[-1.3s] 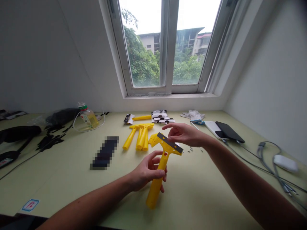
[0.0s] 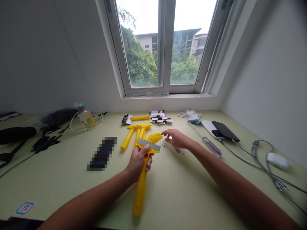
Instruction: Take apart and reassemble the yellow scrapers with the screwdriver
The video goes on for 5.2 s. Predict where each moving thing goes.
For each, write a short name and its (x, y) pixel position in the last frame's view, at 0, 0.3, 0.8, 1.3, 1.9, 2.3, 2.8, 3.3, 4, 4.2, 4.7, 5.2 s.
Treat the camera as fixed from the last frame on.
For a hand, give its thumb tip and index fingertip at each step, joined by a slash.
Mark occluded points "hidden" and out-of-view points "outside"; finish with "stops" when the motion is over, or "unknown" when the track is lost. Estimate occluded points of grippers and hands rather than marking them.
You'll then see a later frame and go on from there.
yellow scraper with metal blade: (143, 172) (144, 173) (146, 174) (149, 175) (149, 177) (149, 177) (150, 179) (150, 181) (148, 177) stops
yellow scraper cover plate: (157, 139) (153, 138) (165, 134) (177, 149) (161, 139) (160, 139) (158, 146) (157, 153) (153, 151) stops
left hand: (150, 144)/(150, 152) (151, 145)/(150, 151) (152, 146)/(151, 151) (155, 146)/(154, 151) (154, 146)/(152, 151) (154, 147)/(153, 152) (155, 155)/(155, 155) (156, 159)/(156, 155) (156, 149)/(152, 153) stops
right hand: (166, 139)/(161, 137) (157, 140)/(154, 139) (166, 135)/(167, 135) (175, 143)/(177, 142) (165, 143)/(164, 138) (162, 144)/(162, 143) (158, 145)/(159, 148) (158, 151)/(159, 152) (174, 138)/(172, 140) (171, 144)/(168, 145) (168, 146)/(166, 148) (169, 147)/(167, 150)

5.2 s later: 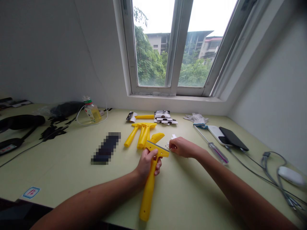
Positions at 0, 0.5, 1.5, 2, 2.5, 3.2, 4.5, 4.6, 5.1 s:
left hand: (159, 149)/(156, 152) (160, 149)/(158, 153) (159, 149)/(158, 152) (161, 150)/(158, 151) (162, 152)/(160, 152) (158, 148)/(156, 150) (159, 149)/(156, 151) (160, 150)/(157, 152) (159, 152)/(157, 144)
right hand: (174, 149)/(171, 151) (174, 149)/(173, 152) (161, 154)/(162, 152) (162, 156)/(156, 147) (162, 157)/(157, 150) (162, 152)/(155, 145) (161, 153)/(162, 149) (161, 155)/(161, 145) (168, 155)/(158, 143)

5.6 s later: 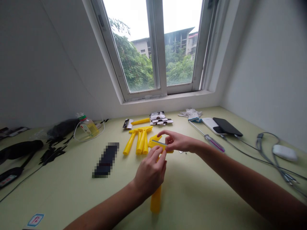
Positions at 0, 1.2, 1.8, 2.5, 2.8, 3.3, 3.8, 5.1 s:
yellow scraper with metal blade: (157, 174) (150, 166) (151, 172) (152, 176) (151, 174) (153, 173) (153, 173) (154, 176)
purple-handled screwdriver: (209, 139) (209, 139) (209, 139) (209, 139) (209, 139) (209, 138) (210, 109) (180, 127)
left hand: (164, 162)/(171, 150) (158, 146)/(156, 146) (160, 151)/(156, 150) (161, 152)/(158, 152) (160, 151)/(157, 151) (159, 150)/(157, 149) (160, 151)/(158, 150) (160, 151)/(158, 152)
right hand: (167, 152)/(158, 139) (188, 154)/(186, 157) (160, 148)/(159, 148) (159, 150)/(162, 145) (162, 143)/(162, 142) (215, 146)/(218, 147) (234, 90)/(231, 92) (179, 116)/(186, 114)

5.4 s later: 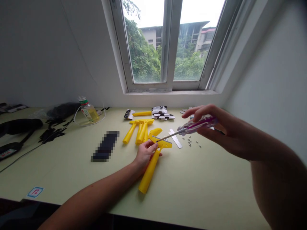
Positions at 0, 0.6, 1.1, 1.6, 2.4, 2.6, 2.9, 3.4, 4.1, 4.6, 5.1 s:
purple-handled screwdriver: (187, 130) (182, 125) (188, 129) (187, 132) (191, 130) (188, 135) (190, 136) (184, 131) (186, 127) (188, 126) (221, 102)
right hand: (198, 132)/(191, 121) (193, 125)/(190, 112) (196, 129)/(194, 113) (196, 132)/(192, 113) (197, 131)/(195, 118) (198, 138)/(190, 118) (197, 135)/(190, 118) (194, 131)/(190, 120) (196, 124)/(190, 109) (194, 122)/(195, 121) (232, 96)/(233, 97)

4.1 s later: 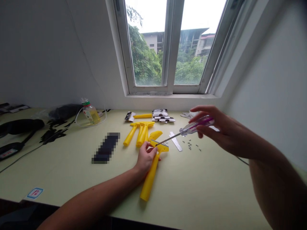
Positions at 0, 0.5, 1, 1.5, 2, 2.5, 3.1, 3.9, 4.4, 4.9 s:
yellow scraper with metal blade: (152, 170) (153, 170) (154, 165) (154, 166) (154, 161) (153, 162) (149, 162) (148, 165) (152, 167) (153, 168)
yellow scraper cover plate: (160, 147) (159, 147) (159, 141) (163, 143) (161, 139) (160, 139) (156, 139) (158, 142) (162, 145) (164, 146)
purple-handled screwdriver: (187, 130) (188, 129) (220, 106) (208, 139) (210, 139) stops
left hand: (160, 146)/(153, 148) (160, 146)/(152, 148) (159, 144)/(155, 143) (161, 148)/(161, 145) (160, 146)/(152, 144) (161, 147)/(153, 144) (153, 139)/(151, 139) (157, 141)/(155, 141) (162, 142)/(159, 143) (164, 144)/(160, 145)
right hand: (196, 127)/(190, 113) (195, 125)/(196, 124) (231, 101)/(232, 102) (213, 143)/(215, 141) (170, 145)/(170, 145) (168, 143)/(167, 145) (170, 146)/(169, 147) (163, 135)/(162, 136) (158, 140)/(158, 141) (158, 142)/(158, 135)

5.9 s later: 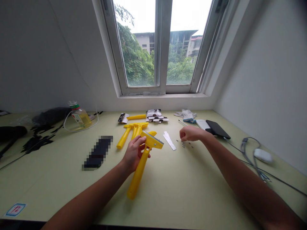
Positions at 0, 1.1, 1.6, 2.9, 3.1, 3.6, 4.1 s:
yellow scraper with metal blade: (142, 164) (158, 126) (160, 150) (164, 151) (156, 154) (149, 158) (150, 161)
yellow scraper cover plate: (152, 141) (169, 141) (167, 163) (156, 133) (150, 135) (146, 134) (147, 136)
left hand: (147, 137)/(145, 139) (157, 148)/(167, 148) (153, 163)/(159, 162) (159, 141)/(155, 129) (158, 139)/(155, 132) (154, 138)/(154, 137) (155, 139)/(155, 137)
right hand: (184, 140)/(182, 140) (183, 132)/(184, 131) (166, 155)/(162, 153) (157, 128)/(157, 128) (154, 133)/(154, 133) stops

